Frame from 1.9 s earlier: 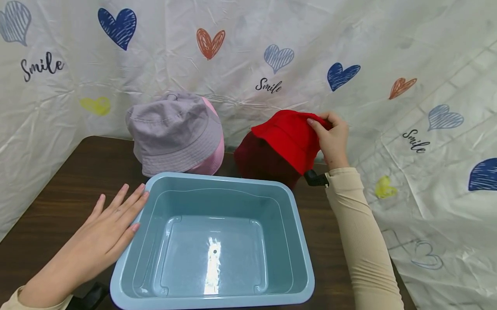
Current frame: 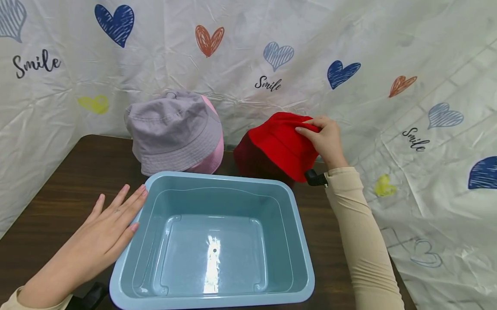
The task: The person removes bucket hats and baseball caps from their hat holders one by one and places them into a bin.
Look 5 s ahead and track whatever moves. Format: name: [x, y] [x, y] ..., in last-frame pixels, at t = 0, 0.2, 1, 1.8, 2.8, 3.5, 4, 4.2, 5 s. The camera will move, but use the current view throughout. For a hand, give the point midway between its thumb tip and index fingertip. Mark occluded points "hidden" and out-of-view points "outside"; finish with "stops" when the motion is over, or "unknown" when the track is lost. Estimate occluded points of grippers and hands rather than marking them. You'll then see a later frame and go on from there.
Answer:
bright red bucket hat: [285, 143] [286, 142] [292, 135] [285, 152] [284, 153] [289, 153] [290, 151] [293, 146] [286, 132]
right hand: [306, 124] [308, 121] [317, 113] [313, 135] [312, 136] [318, 124] [317, 129] [323, 124] [318, 119]

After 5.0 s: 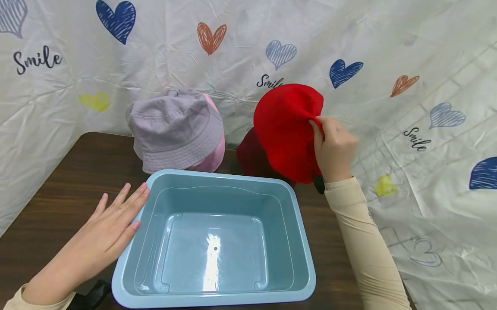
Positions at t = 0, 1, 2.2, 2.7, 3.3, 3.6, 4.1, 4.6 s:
bright red bucket hat: [289, 131] [264, 163] [257, 174] [241, 186] [223, 196] [222, 207] [212, 231] [209, 249]
right hand: [321, 119] [285, 174] [262, 193] [241, 209] [230, 219] [230, 234] [225, 261] [220, 281]

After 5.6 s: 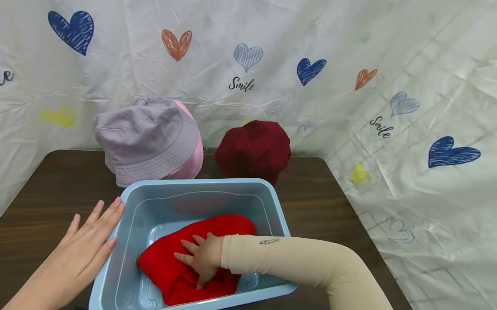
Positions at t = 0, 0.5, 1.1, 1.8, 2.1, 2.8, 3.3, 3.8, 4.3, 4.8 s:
right hand: [193, 274] [196, 257] [212, 228] [228, 204] [235, 196] [248, 179] [263, 166] [274, 155] [283, 145] [282, 141]

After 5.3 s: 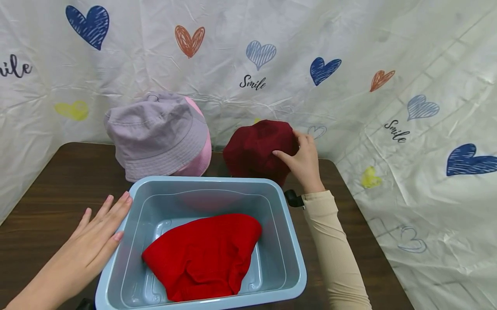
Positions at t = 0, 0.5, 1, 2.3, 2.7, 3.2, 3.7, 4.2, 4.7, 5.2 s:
maroon bucket hat: [260, 150] [260, 150] [261, 150] [263, 150] [267, 147] [270, 147] [270, 148] [266, 146] [262, 147] [255, 149]
right hand: [290, 141] [290, 141] [290, 140] [300, 136] [308, 129] [306, 128] [293, 132] [292, 133] [287, 138] [284, 144]

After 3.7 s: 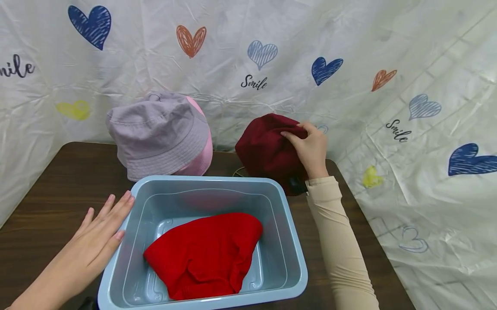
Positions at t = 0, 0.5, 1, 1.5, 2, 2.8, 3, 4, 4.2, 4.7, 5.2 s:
maroon bucket hat: [271, 148] [268, 145] [264, 147] [256, 148] [253, 154] [255, 168] [254, 169] [229, 192] [219, 202] [206, 220] [204, 234]
right hand: [294, 131] [294, 133] [289, 138] [285, 144] [272, 167] [248, 201] [246, 204] [218, 238] [213, 248] [208, 262] [213, 281]

